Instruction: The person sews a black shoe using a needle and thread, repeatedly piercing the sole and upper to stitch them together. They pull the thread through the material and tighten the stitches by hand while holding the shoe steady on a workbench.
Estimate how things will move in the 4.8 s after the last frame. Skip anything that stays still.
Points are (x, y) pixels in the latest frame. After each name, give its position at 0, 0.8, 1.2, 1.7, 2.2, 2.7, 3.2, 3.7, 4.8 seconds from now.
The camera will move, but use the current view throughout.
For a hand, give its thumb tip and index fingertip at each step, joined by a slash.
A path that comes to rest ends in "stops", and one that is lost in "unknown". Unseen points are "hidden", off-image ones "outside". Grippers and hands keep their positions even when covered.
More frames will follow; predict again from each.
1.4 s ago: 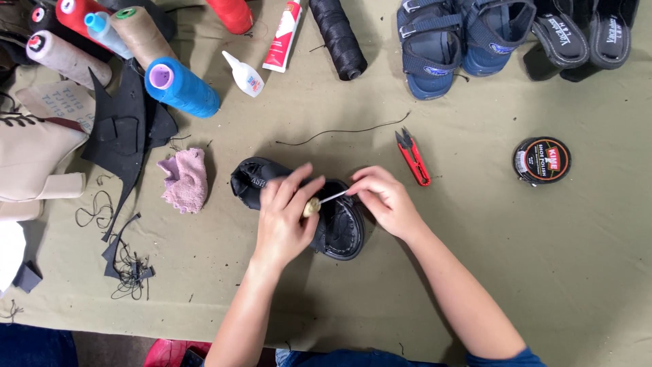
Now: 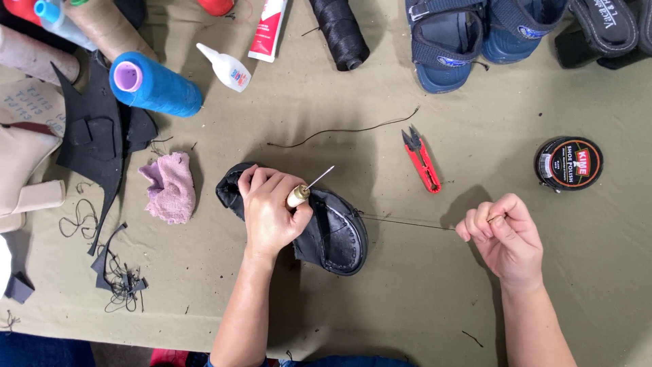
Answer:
black sandal: (295, 217) (297, 219) (278, 247) (257, 264) (258, 261) (271, 239) (276, 232) stops
wooden-handled stitching awl: (303, 192) (302, 196) (239, 275) (217, 297) (217, 292) (283, 297) (291, 284) stops
black stitching thread: (410, 223) (438, 219) (438, 272) (425, 305) (421, 275) stops
left hand: (296, 200)/(302, 195) (296, 201)/(303, 195) (258, 259)/(259, 253) (234, 287)/(242, 274) (232, 288)/(242, 270) (299, 290)/(296, 280) (313, 280)/(305, 270) (307, 273)/(306, 278) (305, 275)/(303, 284)
right hand: (495, 221)/(496, 225) (553, 207)/(557, 213) (592, 275)/(590, 275) (581, 333)/(572, 333) (299, 319)/(312, 255) (315, 290)/(324, 244) (318, 285)/(337, 233) (320, 285)/(334, 234) (316, 287)/(321, 245)

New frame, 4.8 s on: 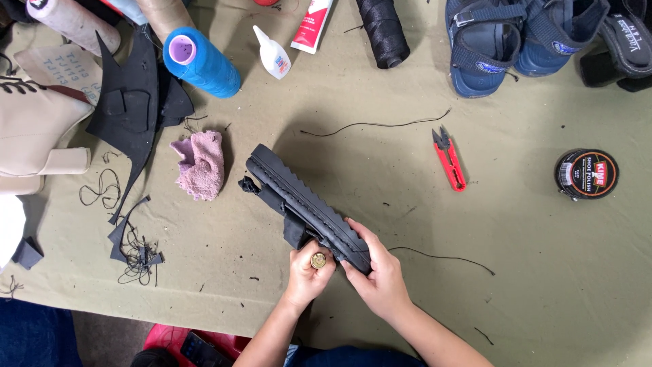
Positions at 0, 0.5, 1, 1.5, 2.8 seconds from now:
black sandal: (307, 209) (307, 209) (318, 200) (335, 188) (333, 188)
wooden-handled stitching awl: (318, 260) (317, 260) (312, 253) (335, 208) (307, 172)
black stitching thread: (444, 257) (444, 257) (444, 257) (426, 258) (480, 215)
left hand: (328, 255)/(326, 262) (326, 255)/(322, 264) (328, 249)/(331, 251) (341, 229)/(348, 227) (305, 179)/(311, 147)
right hand: (343, 263)/(351, 223) (342, 263)/(350, 223) (352, 251)/(363, 219) (438, 229)/(433, 242) (644, 270)/outside

